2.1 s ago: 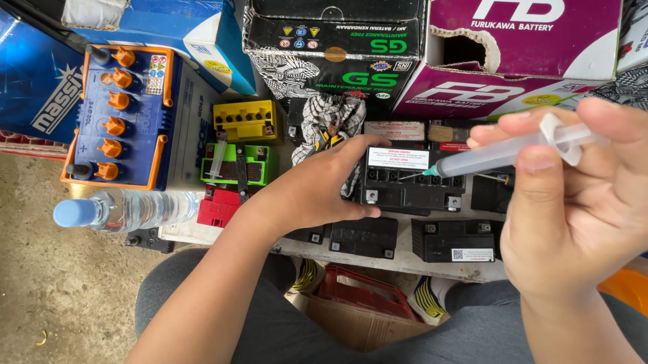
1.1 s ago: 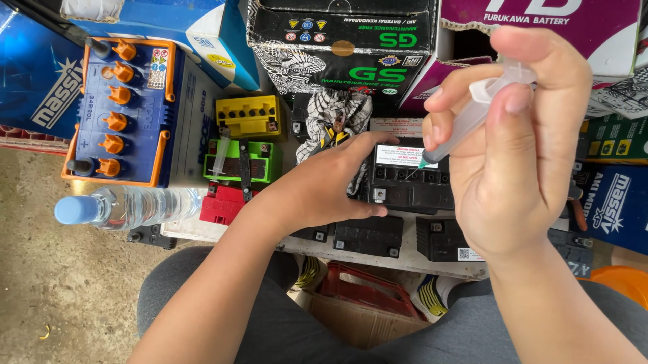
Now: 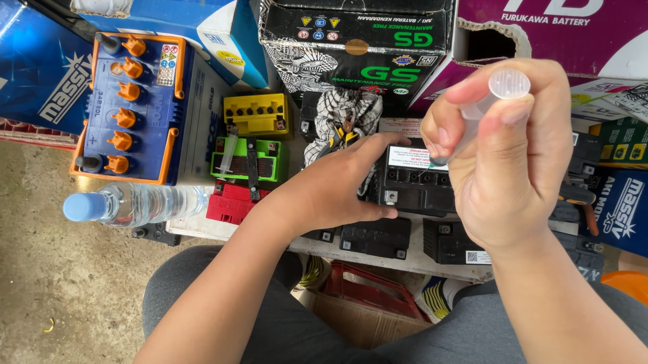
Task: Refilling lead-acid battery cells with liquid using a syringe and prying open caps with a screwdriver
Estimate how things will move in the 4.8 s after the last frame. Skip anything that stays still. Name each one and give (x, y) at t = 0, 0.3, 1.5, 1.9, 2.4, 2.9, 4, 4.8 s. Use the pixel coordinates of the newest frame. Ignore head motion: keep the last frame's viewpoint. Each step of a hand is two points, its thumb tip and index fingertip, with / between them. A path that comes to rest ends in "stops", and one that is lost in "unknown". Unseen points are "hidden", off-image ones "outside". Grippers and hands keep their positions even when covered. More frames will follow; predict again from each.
clear plastic syringe with green needle hub: (476, 115) (473, 117) (542, 149) (538, 165) (592, 165) outside outside outside
left hand: (392, 220)/(404, 138) (393, 220)/(402, 139) (397, 219)/(408, 141) (397, 218)/(406, 141) (403, 222)/(419, 129) (543, 340)/(575, 304) outside (637, 342)/outside
right hand: (512, 102)/(469, 99) (511, 105)/(469, 103) outside/(549, 138) (588, 133)/(551, 137) (600, 176)/(618, 133) outside outside (615, 338)/(627, 335)

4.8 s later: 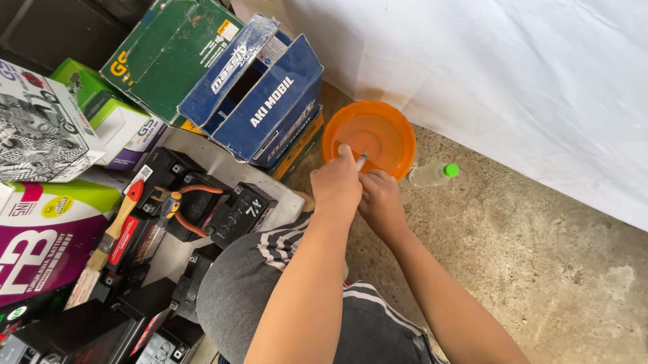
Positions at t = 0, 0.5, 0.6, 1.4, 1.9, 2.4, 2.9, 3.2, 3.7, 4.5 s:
left hand: (353, 181)/(344, 159) (359, 177)/(349, 163) (359, 176)/(349, 163) (358, 178)/(348, 166) (359, 181)/(348, 170) (353, 184)/(344, 173) (353, 189)/(342, 176) stops

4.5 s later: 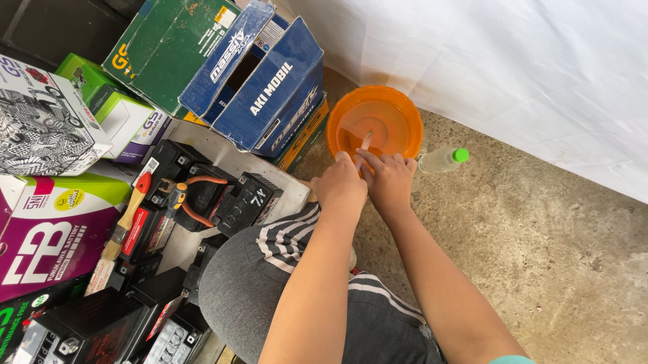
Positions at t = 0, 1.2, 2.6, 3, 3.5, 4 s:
clear plastic syringe with green needle hub: (364, 146) (364, 145) (364, 151) (355, 153) (341, 172) (241, 216)
left hand: (355, 178)/(342, 163) (354, 179)/(340, 162) (358, 173)/(345, 170) (353, 188)/(346, 168) (293, 207)/(285, 189) (192, 255)/(184, 252)
right hand: (363, 165)/(360, 154) (363, 166)/(359, 154) (363, 169)/(360, 158) (361, 175)/(358, 165) (355, 171)/(356, 157) (262, 208)/(258, 192)

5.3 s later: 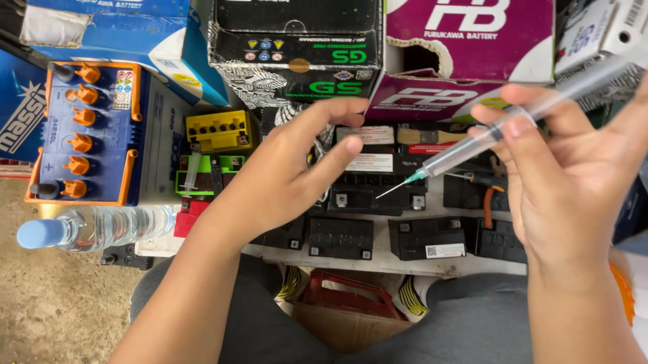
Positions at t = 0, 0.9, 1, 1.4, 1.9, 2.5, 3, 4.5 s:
clear plastic syringe with green needle hub: (511, 123) (483, 142) (482, 145) (478, 155) (479, 162) (478, 171) stops
left hand: (358, 146)/(367, 106) (344, 218)/(346, 143) stops
right hand: (515, 119)/(638, 56) (489, 132)/(503, 123) (485, 138)/(503, 123) (479, 152)/(501, 124) (477, 158)/(504, 134) (471, 166)/(502, 144) (475, 163)/(530, 146) (472, 166)/(487, 152)

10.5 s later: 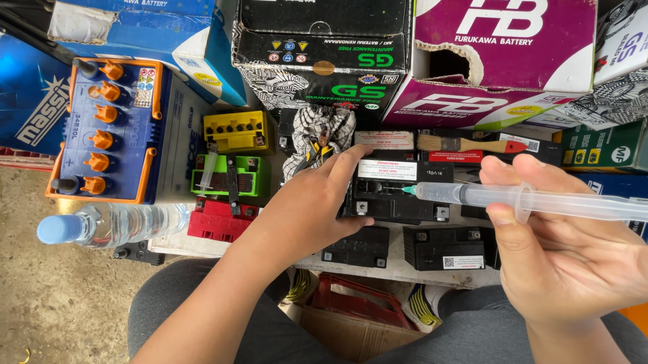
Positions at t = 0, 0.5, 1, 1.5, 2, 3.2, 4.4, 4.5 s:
right hand: (500, 192)/(528, 168) (502, 190)/(527, 167) (501, 193)/(559, 166) (503, 196)/outside (502, 194)/(624, 182) (503, 201)/(634, 190) (508, 193)/(630, 180) (510, 189)/(636, 170)

